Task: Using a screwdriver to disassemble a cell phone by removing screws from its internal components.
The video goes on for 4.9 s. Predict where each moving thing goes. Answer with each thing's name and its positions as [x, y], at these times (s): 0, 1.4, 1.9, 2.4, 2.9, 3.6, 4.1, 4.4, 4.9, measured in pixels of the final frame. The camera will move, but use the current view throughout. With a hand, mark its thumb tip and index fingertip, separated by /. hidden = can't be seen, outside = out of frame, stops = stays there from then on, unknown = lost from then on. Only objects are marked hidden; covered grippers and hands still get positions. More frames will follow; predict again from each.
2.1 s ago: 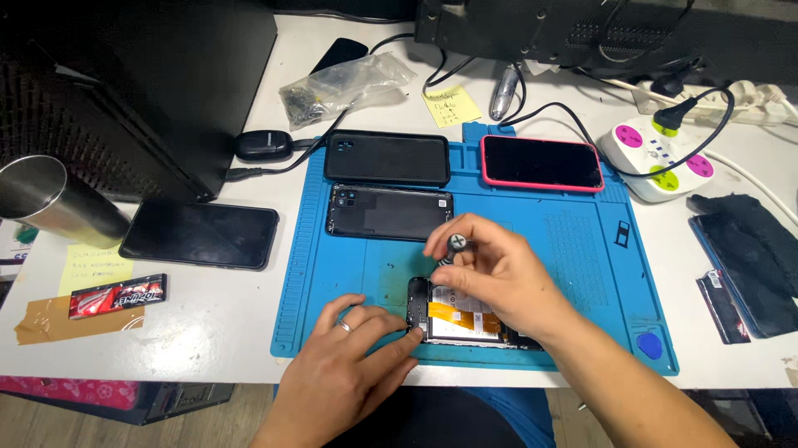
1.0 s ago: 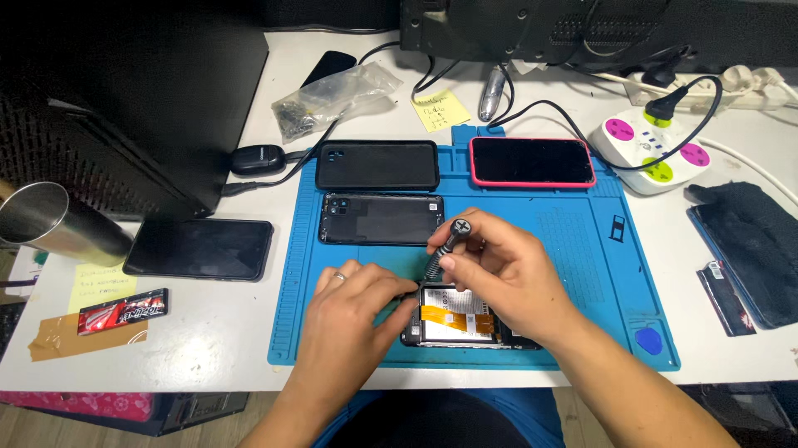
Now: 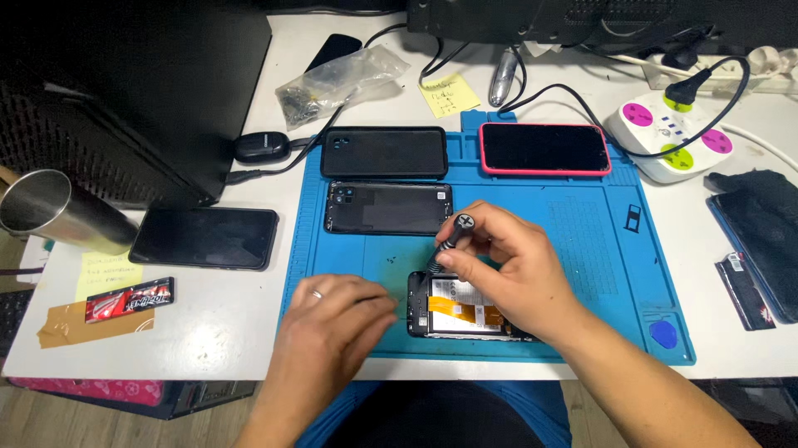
black precision screwdriver: [450, 243] [430, 265] [429, 278] [423, 277] [422, 271] [423, 274] [416, 270] [417, 269] [425, 266]
left hand: [395, 318]/[394, 304] [403, 344]/[407, 333] stops
right hand: [439, 256]/[444, 245] [419, 276]/[425, 267] [419, 295]/[413, 291] [409, 296]/[409, 283] [415, 276]/[407, 271] [413, 287]/[402, 284] [423, 275]/[396, 257] [419, 277]/[405, 274] [414, 283]/[410, 279]

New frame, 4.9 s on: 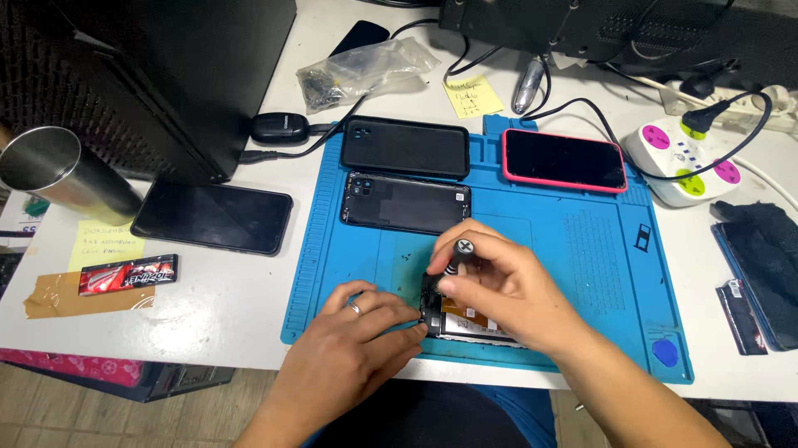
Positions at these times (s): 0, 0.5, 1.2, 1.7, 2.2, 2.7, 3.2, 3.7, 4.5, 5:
black precision screwdriver: [453, 265] [455, 262] [461, 253] [472, 246] [476, 243] [463, 262] [463, 261] [457, 269] [465, 269] [451, 269]
left hand: [419, 342]/[424, 331] [420, 344]/[424, 331] [417, 318]/[418, 307] [421, 304]/[421, 311] [417, 299]/[417, 311] [434, 334]/[428, 305] stops
right hand: [441, 281]/[435, 277] [439, 281]/[433, 267] [455, 266]/[447, 251] [462, 264]/[459, 250] [466, 258]/[462, 245] [448, 279]/[459, 270] [448, 278]/[460, 271] [456, 281]/[441, 275] [456, 274]/[450, 279] [458, 265]/[432, 275]

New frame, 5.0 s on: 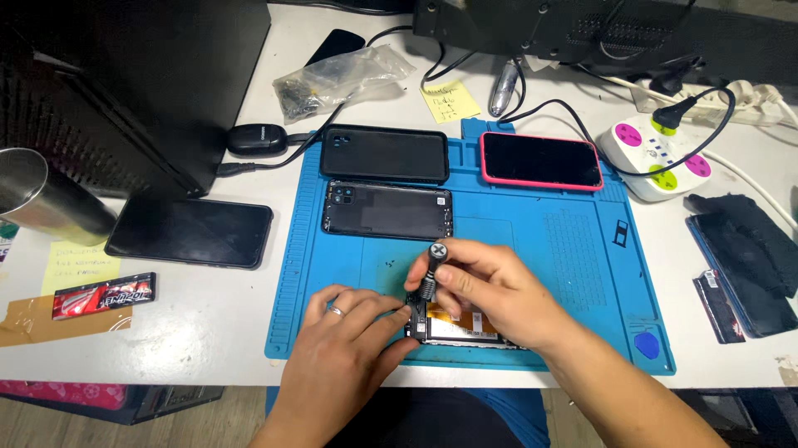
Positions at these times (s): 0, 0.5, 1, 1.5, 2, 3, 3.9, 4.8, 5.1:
black precision screwdriver: [430, 274] [444, 273] [433, 274] [444, 266] [431, 271] [443, 273] [487, 241] [496, 236] [497, 235]
left hand: [418, 339]/[409, 315] [416, 338]/[410, 314] [416, 341]/[410, 314] [416, 340]/[409, 316] [415, 340]/[408, 317] [405, 323]/[400, 308] [400, 310]/[390, 324] [402, 309]/[392, 314] [374, 265]/[373, 270]
right hand: [436, 269]/[413, 281] [428, 286]/[441, 273] [435, 273]/[427, 272] [422, 283]/[431, 275] [436, 277]/[418, 270] [438, 275]/[431, 268] [480, 242]/[477, 233] [489, 235]/[486, 226] [491, 235]/[488, 226]

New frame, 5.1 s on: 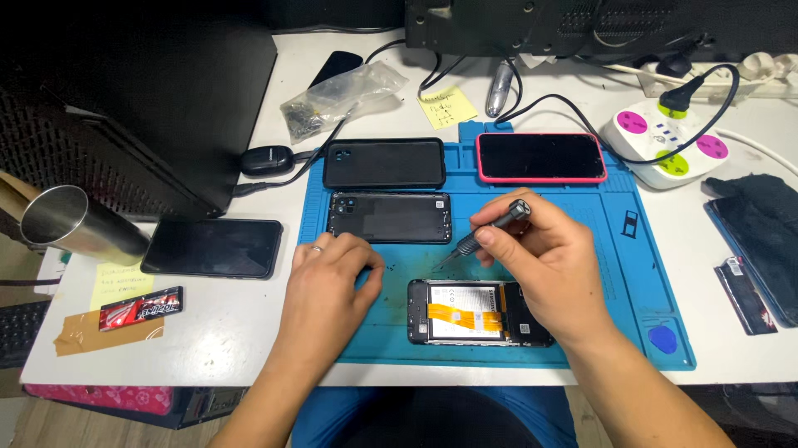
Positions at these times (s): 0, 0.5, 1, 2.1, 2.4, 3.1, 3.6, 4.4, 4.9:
black precision screwdriver: [486, 231] [465, 245] [433, 272] [434, 273] [435, 272] [467, 250] [451, 294] [436, 308] [423, 316]
left hand: [379, 268]/[378, 273] [388, 294]/[386, 286] [407, 334]/[400, 316] [405, 332]/[401, 311] [402, 314]/[398, 314] [370, 270]/[375, 266] [402, 344]/[404, 324] stops
right hand: [480, 232]/[477, 224] [458, 250]/[456, 241] [422, 281]/[426, 276] [424, 281]/[425, 273] [427, 281]/[428, 272] [458, 256]/[456, 243] [450, 301]/[444, 288] [429, 317]/[426, 305] [420, 323]/[407, 320]

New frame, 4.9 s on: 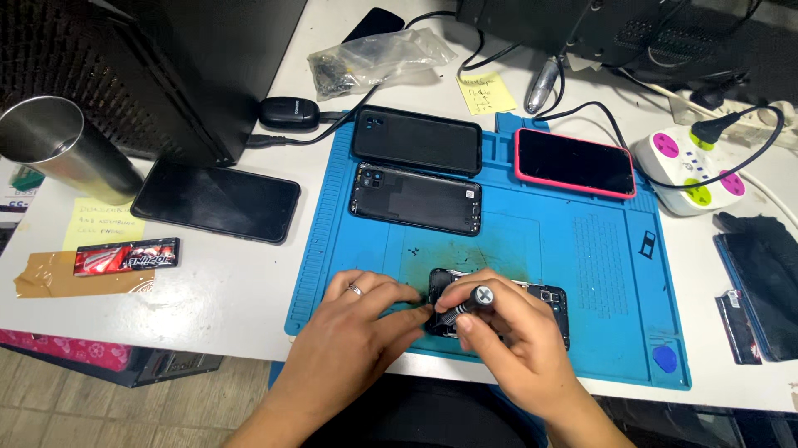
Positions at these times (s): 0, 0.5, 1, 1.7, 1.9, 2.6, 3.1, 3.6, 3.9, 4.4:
black precision screwdriver: [463, 307] [450, 310] [457, 302] [469, 305] [461, 303] [465, 305] [472, 306] [493, 296] [498, 285] [502, 286]
left hand: [424, 332]/[429, 315] [423, 333]/[418, 319] [420, 334]/[428, 315] [423, 338]/[425, 317] [423, 335]/[426, 317] [423, 335]/[428, 316] [423, 336]/[427, 315] [423, 330]/[424, 317] [429, 330]/[426, 334] [432, 333]/[427, 334]
right hand: [461, 314]/[443, 309] [456, 315]/[436, 291] [448, 322]/[452, 290] [451, 319]/[474, 301] [471, 300]/[451, 294] [475, 306]/[450, 289] [456, 319]/[469, 303] [504, 297]/[493, 279] [508, 288]/[498, 270] [510, 288]/[499, 271]

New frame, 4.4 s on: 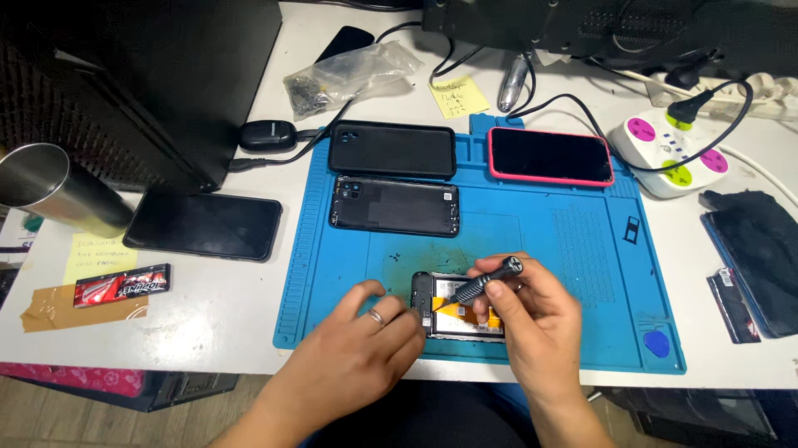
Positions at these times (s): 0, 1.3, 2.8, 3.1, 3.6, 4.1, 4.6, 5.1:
black precision screwdriver: [484, 283] [485, 282] [474, 305] [474, 305] [455, 309] [465, 306] [452, 304] [455, 304]
left hand: [416, 333]/[413, 335] [376, 275]/[379, 278] [414, 334]/[421, 315] stops
right hand: [491, 283]/[480, 268] [494, 284]/[483, 266] [480, 303]/[474, 293] [481, 303]/[473, 294] [455, 319]/[451, 302] [445, 317]/[458, 303] [444, 315]/[431, 301] [466, 299]/[448, 295]

